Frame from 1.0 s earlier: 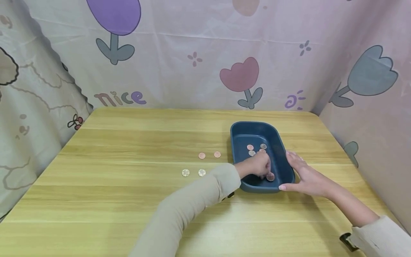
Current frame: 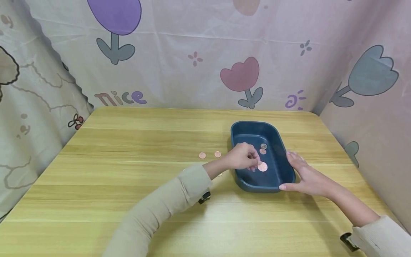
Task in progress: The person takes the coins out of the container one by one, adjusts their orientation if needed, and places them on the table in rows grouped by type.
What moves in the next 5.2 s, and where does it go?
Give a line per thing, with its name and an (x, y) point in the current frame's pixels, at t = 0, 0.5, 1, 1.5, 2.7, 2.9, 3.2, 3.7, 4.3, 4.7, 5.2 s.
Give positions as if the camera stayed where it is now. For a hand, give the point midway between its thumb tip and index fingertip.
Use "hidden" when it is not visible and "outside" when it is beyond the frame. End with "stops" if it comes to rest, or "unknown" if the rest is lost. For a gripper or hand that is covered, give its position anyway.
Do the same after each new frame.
copper coin: (263, 166) (245, 163) (222, 157) (198, 155) (187, 156) stops
left hand: (255, 166) (237, 163) (215, 158) (191, 155) (177, 159) (177, 158) (181, 153) (207, 149) (244, 146) (257, 146) (251, 152)

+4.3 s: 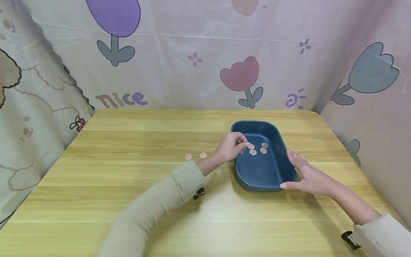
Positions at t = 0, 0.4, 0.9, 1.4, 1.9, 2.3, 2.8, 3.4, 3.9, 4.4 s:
silver coin: (253, 152) (253, 152) (255, 153) (255, 154) (256, 159) (261, 160) (256, 154) (238, 151) (211, 155) (189, 163)
left hand: (245, 146) (257, 145) (252, 151) (251, 155) (253, 158) (256, 160) (251, 154) (231, 151) (204, 156) (182, 165)

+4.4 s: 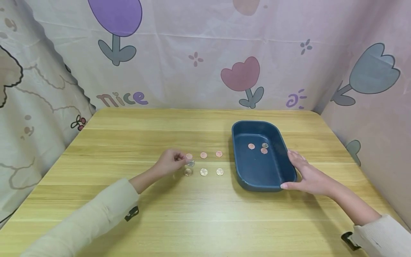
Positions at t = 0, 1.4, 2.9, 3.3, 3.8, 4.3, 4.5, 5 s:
silver coin: (190, 163) (170, 172) hidden (171, 173) stops
left hand: (182, 164) (160, 175) (230, 143) (244, 140) (254, 141) (249, 145) (250, 147) (252, 153)

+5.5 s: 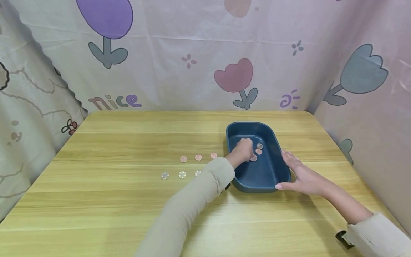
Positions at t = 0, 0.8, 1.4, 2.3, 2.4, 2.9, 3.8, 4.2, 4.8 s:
copper coin: (253, 157) (261, 156) (253, 157) (205, 155) (200, 155) (173, 157) (166, 161) stops
left hand: (248, 156) (256, 154) (247, 156) (198, 156) (193, 155) (166, 158) (156, 163) (168, 153) (206, 153)

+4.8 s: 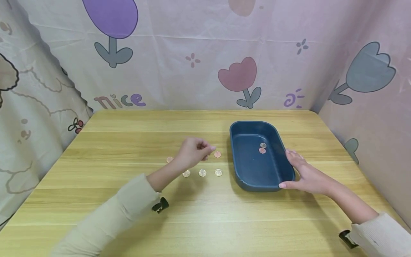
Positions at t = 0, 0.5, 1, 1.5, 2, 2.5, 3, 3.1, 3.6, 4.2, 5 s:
copper coin: (262, 151) (262, 151) (262, 151) (262, 151) (263, 150) (264, 151) (267, 159) (268, 161) (273, 168) (273, 169) (263, 157)
left hand: (210, 152) (244, 157) (261, 156) (261, 152) (259, 151) (261, 152) (265, 159) (266, 161) (270, 171) (267, 168) (257, 157)

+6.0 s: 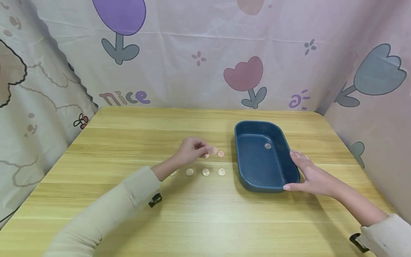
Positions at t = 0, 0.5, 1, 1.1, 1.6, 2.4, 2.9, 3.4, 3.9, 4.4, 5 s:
copper coin: (213, 150) (183, 147) (163, 152) (161, 153) (155, 157) stops
left hand: (205, 151) (176, 149) (154, 153) (152, 155) (145, 161) (149, 149) (171, 151) (197, 145) (242, 138) (263, 137) (265, 146)

